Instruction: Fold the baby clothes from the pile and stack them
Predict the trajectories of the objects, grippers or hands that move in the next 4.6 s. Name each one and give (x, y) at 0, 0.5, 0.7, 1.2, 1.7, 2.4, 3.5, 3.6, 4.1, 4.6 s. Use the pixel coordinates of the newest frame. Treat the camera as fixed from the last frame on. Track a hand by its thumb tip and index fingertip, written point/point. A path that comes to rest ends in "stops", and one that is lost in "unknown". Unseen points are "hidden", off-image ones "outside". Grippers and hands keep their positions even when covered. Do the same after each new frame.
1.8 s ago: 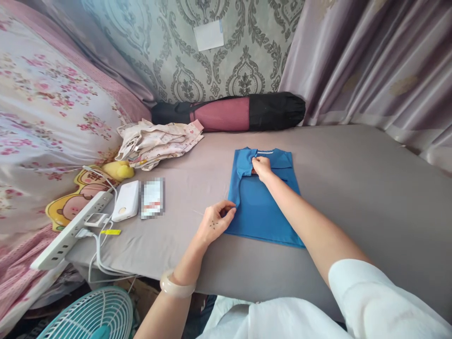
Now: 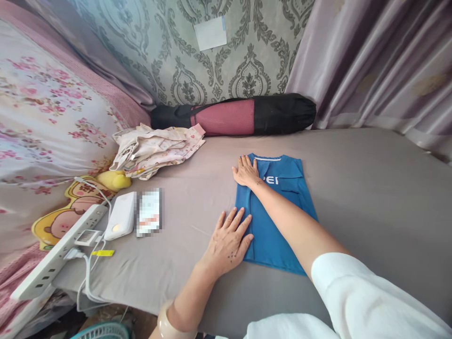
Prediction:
left hand: (252, 238)/(253, 217) (247, 232)/(247, 216) (248, 233)/(246, 217) (248, 232)/(246, 217) (247, 232)/(245, 218) (244, 228)/(245, 218) (237, 224)/(241, 218) (238, 224)/(241, 218) (244, 230)/(246, 220) (248, 235)/(251, 222)
right hand: (234, 167)/(239, 159) (262, 163)/(262, 160) (264, 165)/(267, 163) (257, 164)/(263, 159) (256, 171)/(247, 165) (238, 167)/(241, 159) (240, 172)/(247, 163) (240, 171)/(247, 163) (239, 163)/(245, 156) (247, 161)/(251, 155)

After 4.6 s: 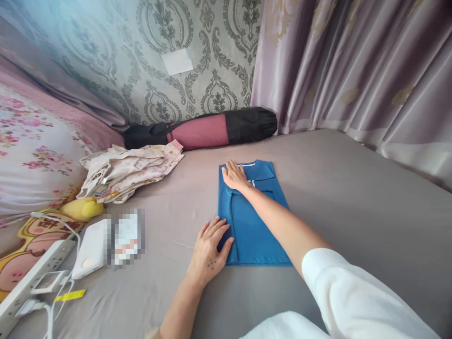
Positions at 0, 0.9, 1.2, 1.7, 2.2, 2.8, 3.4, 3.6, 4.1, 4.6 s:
blue baby T-shirt: (253, 210) (253, 210) (253, 210) (253, 210) (253, 210) (253, 210) (253, 209) (252, 209) (253, 203) (251, 199)
left hand: (231, 239)/(232, 226) (231, 239)/(230, 225) (236, 243)/(233, 224) (239, 249)/(232, 226) (245, 267)/(235, 233) (232, 268)/(235, 254) (224, 261)/(235, 253) (223, 259)/(235, 245) (226, 239)/(227, 232) (224, 225)/(220, 224)
right hand: (224, 169)/(227, 163) (257, 182)/(260, 173) (275, 214)/(277, 198) (277, 231)/(281, 211) (275, 251)/(278, 224) (300, 266)/(287, 252) (310, 262)/(286, 248) (311, 259)/(285, 236) (296, 241)/(285, 228) (292, 224)/(289, 214)

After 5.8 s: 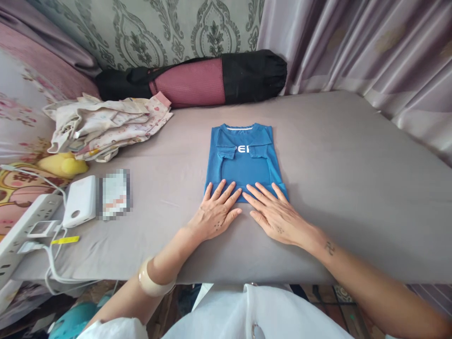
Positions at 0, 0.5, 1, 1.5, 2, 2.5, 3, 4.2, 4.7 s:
blue baby T-shirt: (244, 164) (244, 164) (244, 164) (244, 164) (244, 164) (244, 164) (243, 160) (246, 182) (246, 172)
left hand: (240, 211)/(242, 190) (231, 197)/(233, 181) (228, 192)/(227, 176) (224, 189)/(221, 173) (234, 202)/(233, 181) (233, 200)/(236, 197) (223, 195)/(232, 189) (207, 209)/(214, 203) (212, 166)/(213, 171)
right hand: (253, 213)/(243, 195) (261, 201)/(255, 182) (268, 192)/(265, 173) (271, 188)/(271, 170) unknown

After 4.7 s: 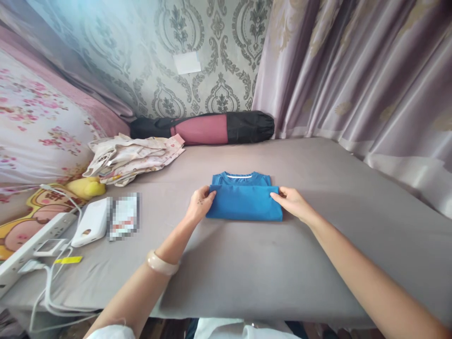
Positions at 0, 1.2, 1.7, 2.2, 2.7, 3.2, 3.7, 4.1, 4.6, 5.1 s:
blue baby T-shirt: (244, 199) (242, 189) stops
left hand: (215, 192)/(215, 197) (217, 175)/(217, 176) (218, 177)/(214, 174) (239, 192)/(236, 182) (239, 185)/(235, 182) (238, 183)/(238, 175) (236, 181)/(231, 173) (235, 181)/(231, 174) (228, 182)/(222, 174) (233, 189)/(223, 179)
right hand: (270, 194)/(269, 197) (266, 175)/(268, 177) (266, 176)/(268, 175) (243, 193)/(241, 181) (243, 187)/(242, 179) (241, 185)/(239, 175) (248, 181)/(250, 172) (248, 182)/(251, 173) (256, 181)/(260, 173) (254, 186)/(260, 176)

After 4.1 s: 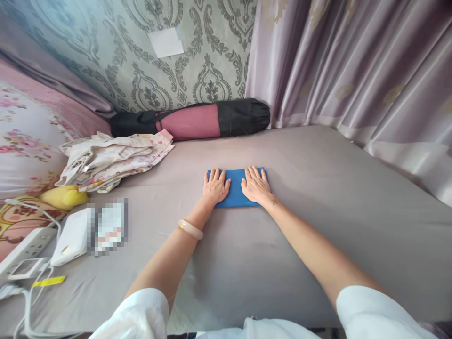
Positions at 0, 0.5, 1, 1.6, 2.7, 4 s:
left hand: (230, 179)/(225, 171) (222, 181)/(215, 172) (228, 189)/(217, 178) (212, 185)/(211, 179) (191, 187)/(192, 184) (190, 187)/(191, 185)
right hand: (244, 179)/(246, 169) (251, 178)/(256, 168) (250, 184)/(256, 172) (234, 188)/(238, 176) (212, 183)/(219, 171) (198, 194)/(202, 181)

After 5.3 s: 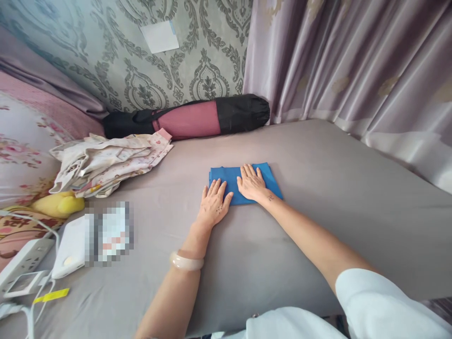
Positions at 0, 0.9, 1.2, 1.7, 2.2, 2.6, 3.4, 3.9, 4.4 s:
blue baby T-shirt: (243, 184) (243, 184) (243, 184) (243, 184) (244, 183) (244, 184) (245, 184) (248, 179) (246, 162)
left hand: (231, 194)/(227, 183) (233, 196)/(226, 184) (233, 196)/(227, 184) (229, 187)/(225, 180) (219, 170)/(219, 165) (220, 171)/(220, 169) (217, 169)/(220, 166) (217, 159)/(219, 156) (213, 159)/(219, 156)
right hand: (239, 176)/(242, 166) (249, 174)/(254, 165) (252, 174)/(256, 165) (255, 180)/(259, 170) (259, 167)/(257, 166) (258, 167)/(257, 166) (262, 164)/(258, 162) (269, 156)/(263, 154) (272, 155)/(263, 155)

